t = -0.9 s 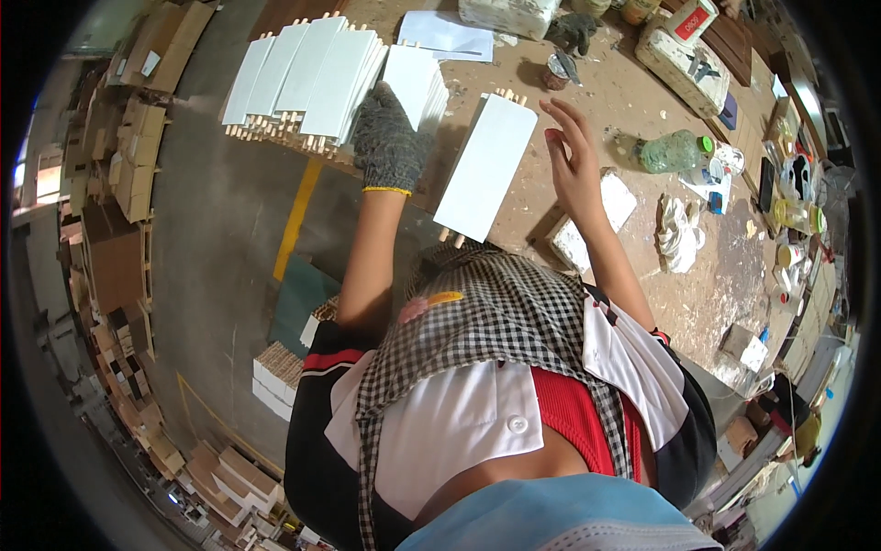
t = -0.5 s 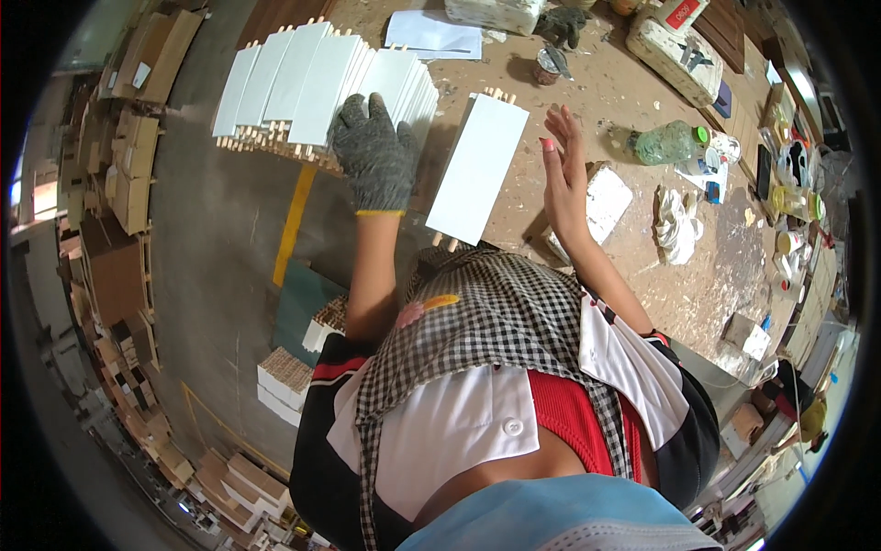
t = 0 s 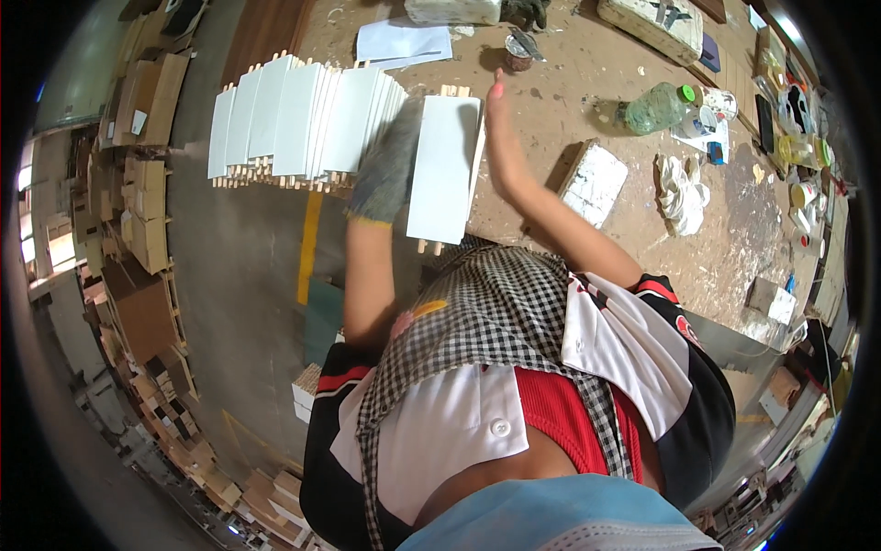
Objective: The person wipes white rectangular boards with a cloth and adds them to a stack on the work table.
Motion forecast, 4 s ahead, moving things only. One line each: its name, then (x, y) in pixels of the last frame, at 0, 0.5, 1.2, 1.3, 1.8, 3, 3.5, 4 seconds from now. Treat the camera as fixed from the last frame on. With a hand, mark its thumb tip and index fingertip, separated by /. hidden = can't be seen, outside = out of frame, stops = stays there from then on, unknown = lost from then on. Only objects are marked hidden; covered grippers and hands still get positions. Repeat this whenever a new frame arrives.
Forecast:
stack of white boards with dowels: (445, 168) (439, 167) (445, 164) (445, 161) (456, 155) (453, 162) (462, 165) (499, 153)
left hand: (413, 121)/(407, 103) (378, 238)/(399, 227) (377, 182)/(406, 172) (382, 140)/(412, 134) (429, 101)/(457, 107) (390, 197)/(429, 181) (402, 212)/(434, 193) (434, 210)/(462, 191)
right hand: (502, 84)/(500, 71) (433, 54)/(443, 79) (484, 63)/(474, 86) (509, 80)/(494, 96) (510, 94)/(466, 109) (426, 65)/(443, 92) (472, 95)/(463, 99) (484, 111)/(476, 116)

